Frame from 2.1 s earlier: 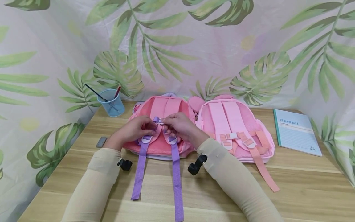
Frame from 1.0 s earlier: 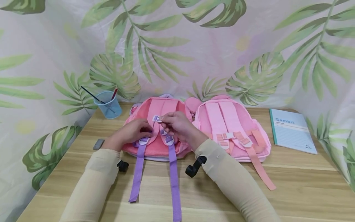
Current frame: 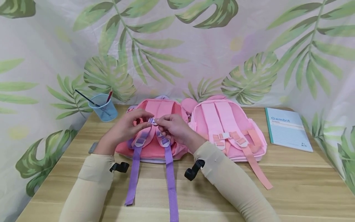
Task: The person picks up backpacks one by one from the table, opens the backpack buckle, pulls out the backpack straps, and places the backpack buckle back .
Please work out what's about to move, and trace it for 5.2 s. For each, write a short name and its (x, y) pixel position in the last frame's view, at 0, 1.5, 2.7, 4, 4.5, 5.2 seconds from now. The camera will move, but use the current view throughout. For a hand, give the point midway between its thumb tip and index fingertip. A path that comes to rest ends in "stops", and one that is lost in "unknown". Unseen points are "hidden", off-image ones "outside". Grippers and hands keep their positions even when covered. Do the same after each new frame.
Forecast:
left hand: (146, 121) (145, 122) (147, 124) (143, 132) (144, 136) (144, 136)
right hand: (150, 123) (148, 122) (151, 123) (152, 124) (153, 123) (159, 121)

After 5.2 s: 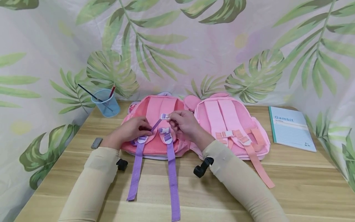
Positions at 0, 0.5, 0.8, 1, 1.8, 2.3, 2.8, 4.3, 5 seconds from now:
left hand: (147, 133) (146, 133) (147, 132) (147, 132) (147, 132) (147, 132) (148, 127) (206, 132) (215, 135)
right hand: (162, 118) (164, 118) (173, 121) (176, 125) (182, 134) (182, 133) (187, 128) (224, 132) (223, 133)

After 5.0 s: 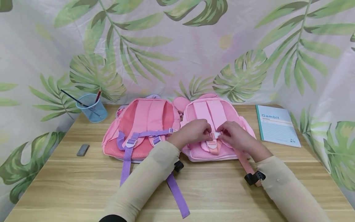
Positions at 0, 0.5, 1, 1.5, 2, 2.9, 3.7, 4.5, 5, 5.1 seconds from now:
left hand: (204, 136) (206, 136) (206, 137) (207, 137) (208, 137) (206, 137) (206, 136) (206, 129) (206, 126) (207, 125)
right hand: (211, 134) (211, 134) (212, 134) (213, 134) (214, 134) (218, 129) (219, 134) (214, 131) stops

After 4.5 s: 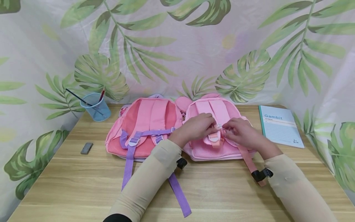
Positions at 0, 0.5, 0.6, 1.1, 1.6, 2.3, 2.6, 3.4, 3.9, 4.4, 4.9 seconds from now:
left hand: (209, 129) (209, 125) (209, 125) (208, 125) (208, 125) (208, 124) (208, 123) (208, 122) (209, 121) (208, 123) (207, 127)
right hand: (216, 131) (214, 131) (214, 131) (215, 128) (218, 120) (219, 119) (218, 121) (213, 120) (212, 120) (217, 122) (216, 126)

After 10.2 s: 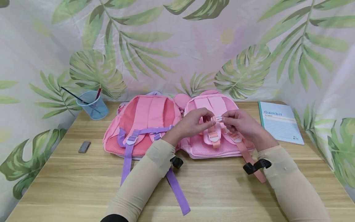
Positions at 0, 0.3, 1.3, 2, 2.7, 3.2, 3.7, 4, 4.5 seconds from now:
left hand: (208, 121) (208, 121) (208, 121) (209, 123) (209, 123) (210, 126) (209, 128) stops

